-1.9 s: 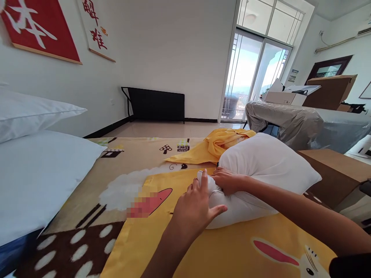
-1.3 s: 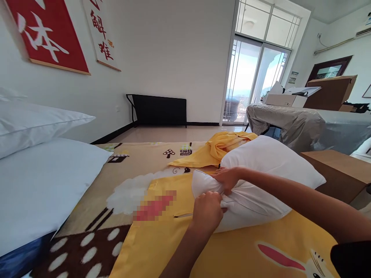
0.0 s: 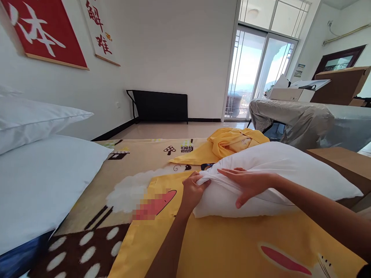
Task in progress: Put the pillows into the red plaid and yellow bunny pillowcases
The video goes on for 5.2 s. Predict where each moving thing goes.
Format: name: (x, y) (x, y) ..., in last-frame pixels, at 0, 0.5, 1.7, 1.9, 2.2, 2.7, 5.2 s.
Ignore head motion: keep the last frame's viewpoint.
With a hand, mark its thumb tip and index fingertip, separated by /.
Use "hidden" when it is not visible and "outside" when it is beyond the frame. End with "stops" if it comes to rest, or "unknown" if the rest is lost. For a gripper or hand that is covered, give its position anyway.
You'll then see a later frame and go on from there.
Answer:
white pillow: (272, 178) (270, 170) (276, 177) (275, 178) (273, 180) (271, 180) (286, 187)
yellow bunny pillowcase: (238, 238) (238, 238) (238, 238) (238, 238) (238, 238) (238, 238) (203, 245)
left hand: (210, 180)/(208, 186) (201, 176)/(198, 179) (210, 176)/(204, 180) (211, 177)/(208, 182) (211, 177)/(210, 175) (208, 177)/(201, 185) (257, 272)/(248, 246)
right hand: (237, 209)/(219, 171) (216, 174)/(216, 162) (221, 184)/(216, 171) (223, 185)/(217, 172) (230, 193)/(223, 180) (218, 201)/(210, 166) (217, 195)/(220, 192)

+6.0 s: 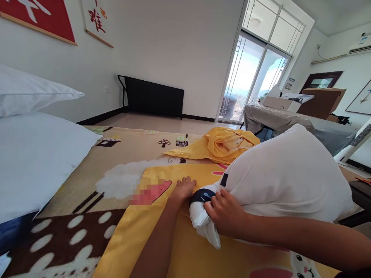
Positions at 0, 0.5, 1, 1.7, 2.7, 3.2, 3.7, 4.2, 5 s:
white pillow: (281, 181) (299, 184) (276, 183) (292, 186) (297, 188) (294, 195) (284, 198) (312, 201) (332, 216)
yellow bunny pillowcase: (194, 239) (185, 239) (214, 235) (224, 242) (253, 243) (232, 237) (207, 224) (198, 204) (211, 207)
left hand: (195, 192)/(195, 187) (199, 175)/(196, 177) (188, 177)/(189, 176) (185, 189)/(186, 188) (232, 172)/(230, 168) (218, 185)/(220, 184) (212, 190)/(212, 178) (224, 156)/(224, 151) (256, 184)/(258, 178)
right hand: (213, 213)/(212, 211) (210, 222)/(211, 223) (210, 184)/(212, 181) (212, 187)/(212, 184) (214, 179)/(208, 175) (226, 181)/(215, 171) (225, 172)/(224, 165) (240, 179)/(234, 179) (270, 174)/(252, 153)

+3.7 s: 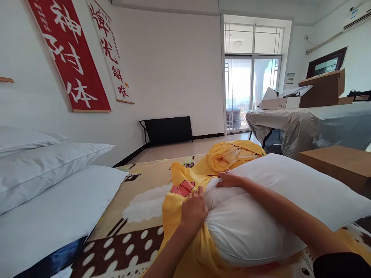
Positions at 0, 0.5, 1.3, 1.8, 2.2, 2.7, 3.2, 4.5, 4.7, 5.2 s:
white pillow: (278, 205) (287, 204) (296, 217) (293, 215) (293, 211) (292, 191) (289, 187) (263, 201) (264, 201) (273, 205)
yellow bunny pillowcase: (194, 236) (182, 218) (184, 218) (189, 217) (194, 209) (205, 191) (210, 191) (186, 218) (190, 224) (196, 225)
left hand: (199, 205)/(201, 194) (204, 174)/(206, 169) (224, 195)/(231, 188) (171, 214)/(158, 198) (185, 193)/(189, 199) (183, 211)/(185, 212) (221, 200)/(216, 199) (217, 210)/(218, 219) (187, 217)/(180, 233) (187, 239)/(184, 252)
right hand: (217, 186)/(218, 179) (220, 192)/(218, 193) (238, 183)/(227, 166) (237, 171)/(235, 169) (243, 152)/(245, 155) (245, 149)/(249, 150) (240, 193)/(236, 178) (219, 229)/(213, 228) (230, 236)/(218, 234) (239, 222)/(240, 227)

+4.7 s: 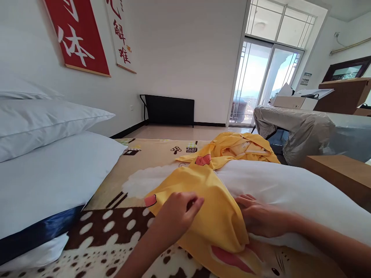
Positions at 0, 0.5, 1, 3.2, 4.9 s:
white pillow: (290, 199) (291, 204) (291, 211) (285, 204) (280, 157)
yellow bunny pillowcase: (209, 212) (206, 212) (206, 212) (200, 203) (223, 191)
left hand: (206, 204)/(197, 220) (196, 224)/(191, 236) unknown
right hand: (246, 229)/(232, 224) (250, 214)/(250, 219) (230, 199)/(228, 201) (225, 205)/(216, 201) (268, 172)/(268, 172)

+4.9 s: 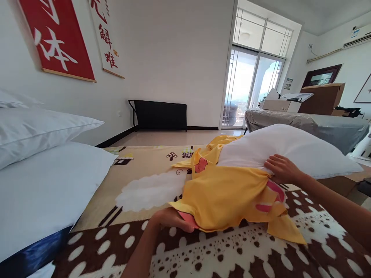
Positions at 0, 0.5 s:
white pillow: (278, 157) (266, 172)
right hand: (268, 172)/(268, 172) (250, 203)/(246, 197)

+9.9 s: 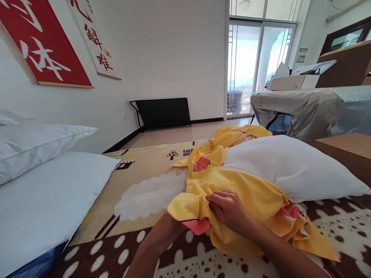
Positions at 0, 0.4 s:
left hand: (190, 220)/(188, 200) (202, 212)/(199, 214)
right hand: (211, 201)/(206, 206) (204, 207)/(208, 208)

